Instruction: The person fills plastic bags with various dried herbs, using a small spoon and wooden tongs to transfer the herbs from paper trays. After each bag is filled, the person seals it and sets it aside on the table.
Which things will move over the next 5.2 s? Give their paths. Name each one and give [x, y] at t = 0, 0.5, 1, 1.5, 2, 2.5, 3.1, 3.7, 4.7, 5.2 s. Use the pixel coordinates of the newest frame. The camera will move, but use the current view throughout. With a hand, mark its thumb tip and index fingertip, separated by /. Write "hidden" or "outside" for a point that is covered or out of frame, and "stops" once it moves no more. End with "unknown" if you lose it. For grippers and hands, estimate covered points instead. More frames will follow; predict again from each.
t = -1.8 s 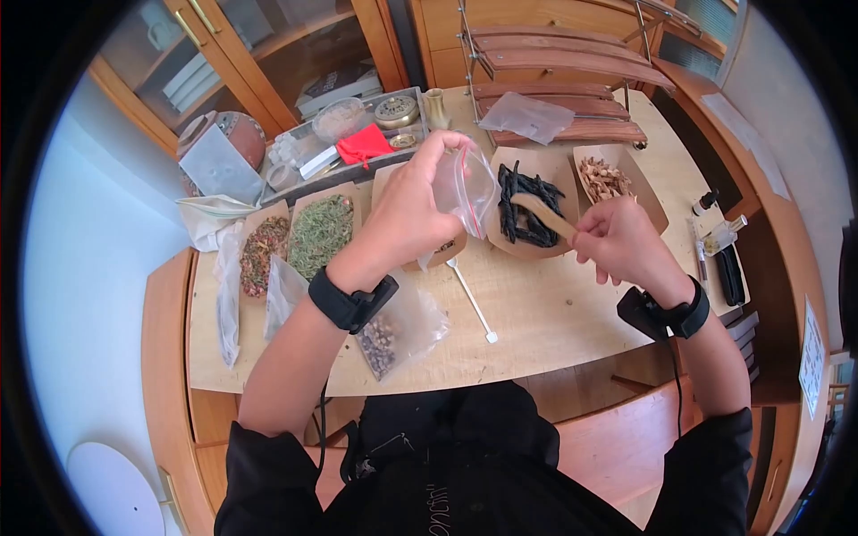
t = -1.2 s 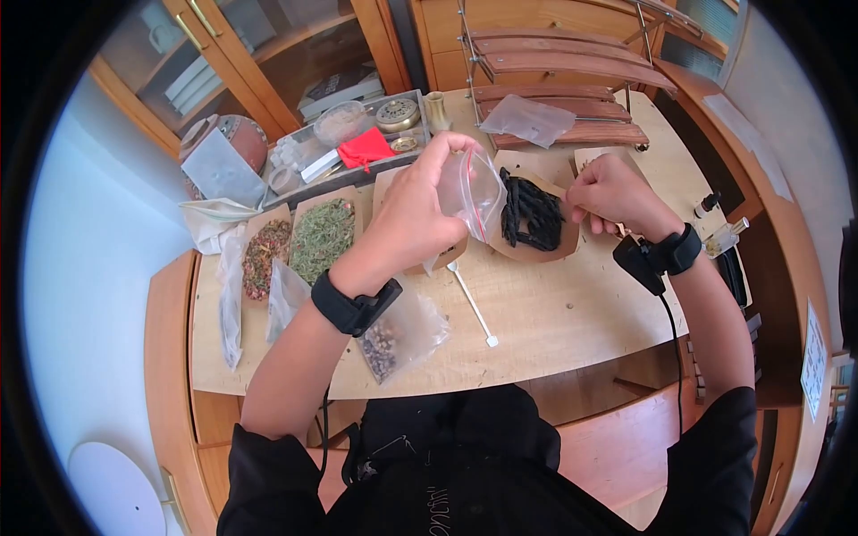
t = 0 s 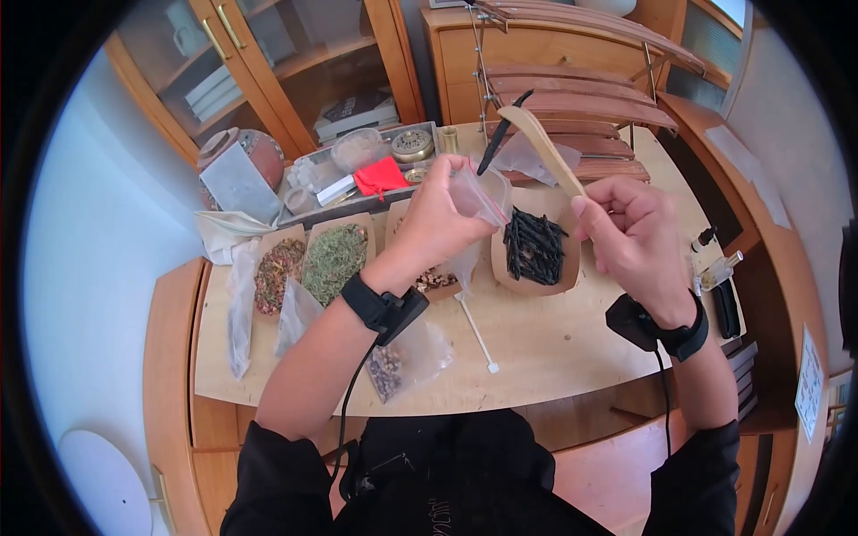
wooden tongs: [548, 153] [561, 169] [547, 246] [543, 248] [540, 175] [517, 195] [565, 247] [566, 232] [571, 227] [570, 243]
left hand: [501, 220]/[473, 171] [497, 214]/[473, 176] [497, 213]/[462, 168] [495, 214]/[456, 165] [502, 225]/[470, 171] [499, 213]/[465, 163] [493, 214]/[456, 169] [494, 219]/[464, 171] stops
right hand: [579, 203]/[581, 218] [588, 217]/[591, 234] [572, 262]/[582, 279] [568, 268]/[576, 281] [569, 224]/[571, 244] [547, 247]/[554, 249] [584, 265]/[597, 275] [590, 257]/[599, 271] [597, 241]/[607, 258] [592, 260]/[607, 276]

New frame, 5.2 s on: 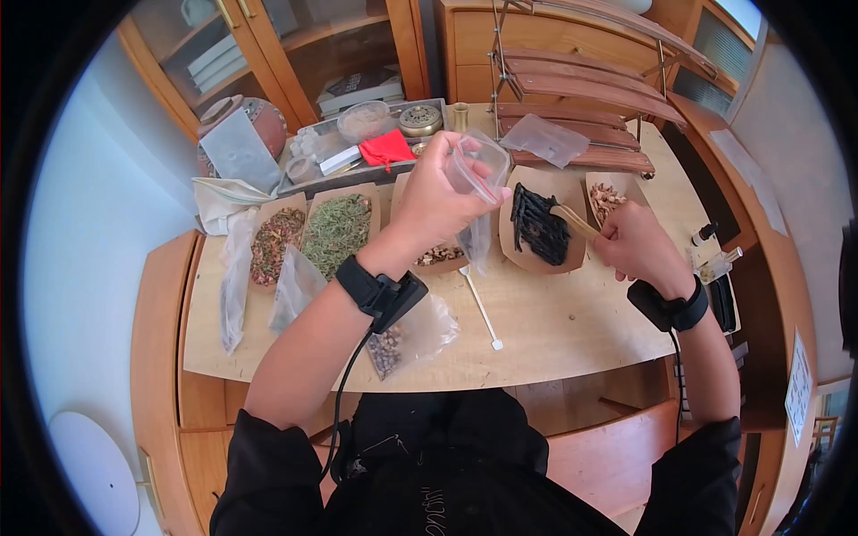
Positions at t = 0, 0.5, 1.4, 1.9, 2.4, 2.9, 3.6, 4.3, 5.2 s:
clear zip bag with red seal: [479, 190] [490, 196] [490, 202] [494, 206] [484, 197] [485, 199] [491, 197] [481, 198] [483, 200]
wooden tongs: [579, 224] [547, 145] [535, 183] [532, 195] [555, 228] [543, 227] [532, 159] [542, 208] [526, 174]
black dried herb stick: hidden [505, 123] [489, 151] [495, 143] hidden hidden hidden hidden hidden
black dried herb stick: hidden hidden hidden hidden hidden hidden hidden [547, 203] [477, 139]
left hand: [510, 196]/[478, 147] [521, 204]/[488, 154] [527, 203]/[487, 150] [527, 208]/[507, 154] [518, 200]/[487, 148] [520, 205]/[490, 153] [528, 202]/[491, 149] [517, 200]/[482, 149] [517, 200]/[482, 152]
right hand: [600, 241]/[615, 259] [576, 195]/[575, 209] [570, 230]/[579, 238] [566, 236]/[576, 244] [582, 247]/[592, 263] [570, 242]/[578, 255] [563, 211]/[569, 210] [563, 220]/[570, 238] [559, 221]/[568, 224]

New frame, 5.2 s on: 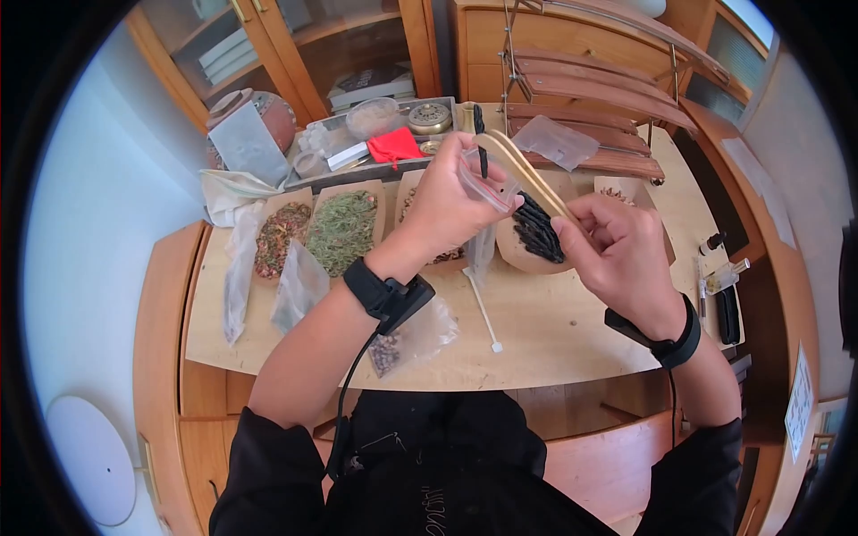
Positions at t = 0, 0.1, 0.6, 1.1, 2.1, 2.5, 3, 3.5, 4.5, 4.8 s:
wooden tongs: [530, 176] [532, 181] [558, 234] [574, 186] [563, 220] [564, 220] [568, 200] [549, 198] [532, 170] [560, 210]
black dried herb stick: hidden hidden hidden hidden hidden hidden hidden [528, 192] [470, 164] [468, 165]
right hand: [562, 225]/[571, 228] [564, 235]/[572, 238] [580, 249]/[593, 256] [600, 223]/[608, 236] [588, 237]/[599, 241] [597, 234]/[608, 236] [598, 226]/[605, 231] [585, 207]/[590, 208] [576, 212]/[577, 198] [588, 230]/[596, 228]

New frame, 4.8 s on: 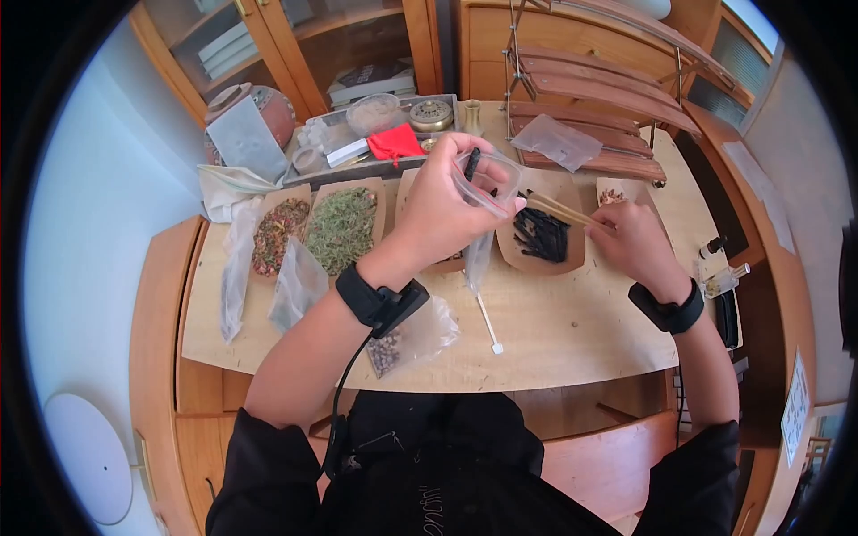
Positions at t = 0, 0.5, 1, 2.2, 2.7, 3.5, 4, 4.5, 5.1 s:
clear zip bag with red seal: [485, 205] [483, 204] [491, 209] [489, 208] [491, 210] [489, 219] [491, 222] [495, 223] [482, 207]
wooden tongs: [563, 212] [560, 207] [531, 150] [577, 197] [529, 153] [536, 189] [538, 206] [548, 196] [561, 205]
black dried herb stick: hidden hidden hidden hidden [486, 127] [475, 156] [479, 159] hidden hidden
left hand: [520, 204]/[490, 153] [516, 195]/[493, 163] [529, 205]/[497, 153] [528, 204]/[492, 151] [528, 211]/[496, 157] [522, 212]/[495, 157] [521, 219]/[500, 161] [529, 223]/[507, 168] [523, 200]/[481, 147]
right hand: [591, 232]/[598, 230] [589, 226]/[598, 229] [574, 202]/[565, 198] [603, 217]/[606, 223] [571, 201]/[559, 200] [587, 224]/[587, 224] [584, 235]/[583, 237] [599, 230]/[601, 235] [591, 218]/[599, 218]

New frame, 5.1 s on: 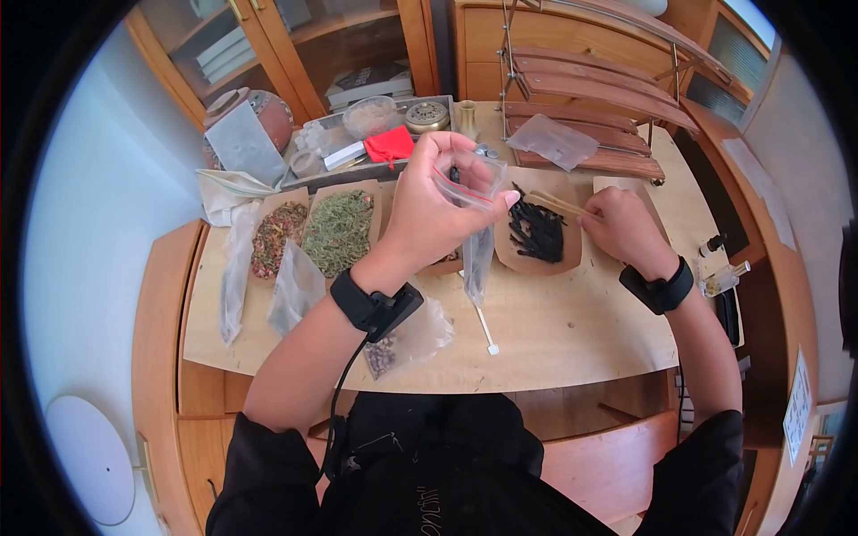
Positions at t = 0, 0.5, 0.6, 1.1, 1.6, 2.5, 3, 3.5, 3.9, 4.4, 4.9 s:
wooden tongs: [556, 205] [564, 149] [546, 142] [563, 162] [554, 212] [508, 145] [518, 179] [556, 235] [553, 232] [510, 166] [563, 211]
black dried herb stick: hidden [524, 127] [496, 115] hidden hidden hidden hidden hidden hidden hidden hidden
black dried herb stick: hidden hidden hidden hidden hidden [459, 130] [460, 171] hidden hidden hidden hidden
left hand: [514, 201]/[472, 148] [512, 204]/[477, 152] [516, 206]/[480, 152] [505, 204]/[469, 149] [512, 201]/[476, 147] [520, 203]/[480, 147] [510, 198]/[479, 139] [504, 189]/[463, 134] [511, 197]/[464, 137] [516, 202]/[476, 131] [500, 199]/[457, 129]
right hand: [586, 218]/[595, 217] [597, 189]/[596, 198] [586, 183]/[579, 190] [600, 190]/[600, 200] [581, 227]/[593, 238] [548, 190]/[540, 197] [566, 224]/[565, 224] [595, 250]/[605, 255] [587, 251]/[597, 262] [552, 210]/[554, 218] [592, 232]/[600, 239]

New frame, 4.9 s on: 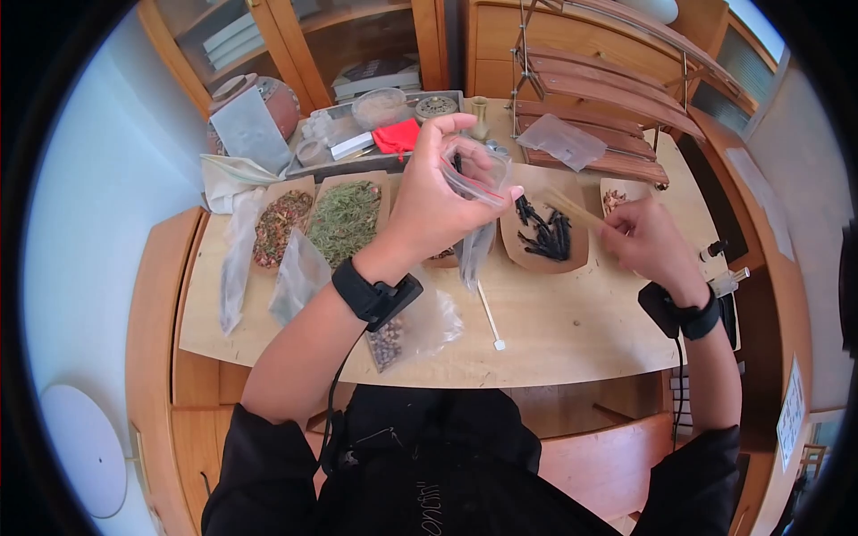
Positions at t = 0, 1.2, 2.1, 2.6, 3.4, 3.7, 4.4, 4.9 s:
clear zip bag with red seal: [476, 200] [487, 206] [483, 204] [486, 207] [496, 209] [488, 203] [478, 207] [490, 208]
wooden tongs: [574, 210] [535, 175] [546, 214] [554, 210] [544, 182] [573, 190] [551, 226] [550, 164]
black dried herb stick: hidden [472, 138] [480, 163] [482, 170] hidden hidden hidden hidden
black dried herb stick: hidden hidden hidden [527, 221] [527, 221] [527, 221] [522, 213] [497, 128]
left hand: [517, 194]/[477, 123] [528, 199]/[492, 118] [523, 183]/[481, 122] [527, 195]/[481, 129] [532, 198]/[500, 127] [529, 189]/[487, 120] [496, 174]/[485, 111] [525, 198]/[492, 126]
right hand: [602, 232]/[609, 240] [570, 214]/[574, 200] [570, 229]/[586, 245] [579, 229]/[588, 240] [585, 222]/[584, 236] [609, 221]/[609, 233] [580, 242]/[584, 255] [591, 208]/[586, 220]

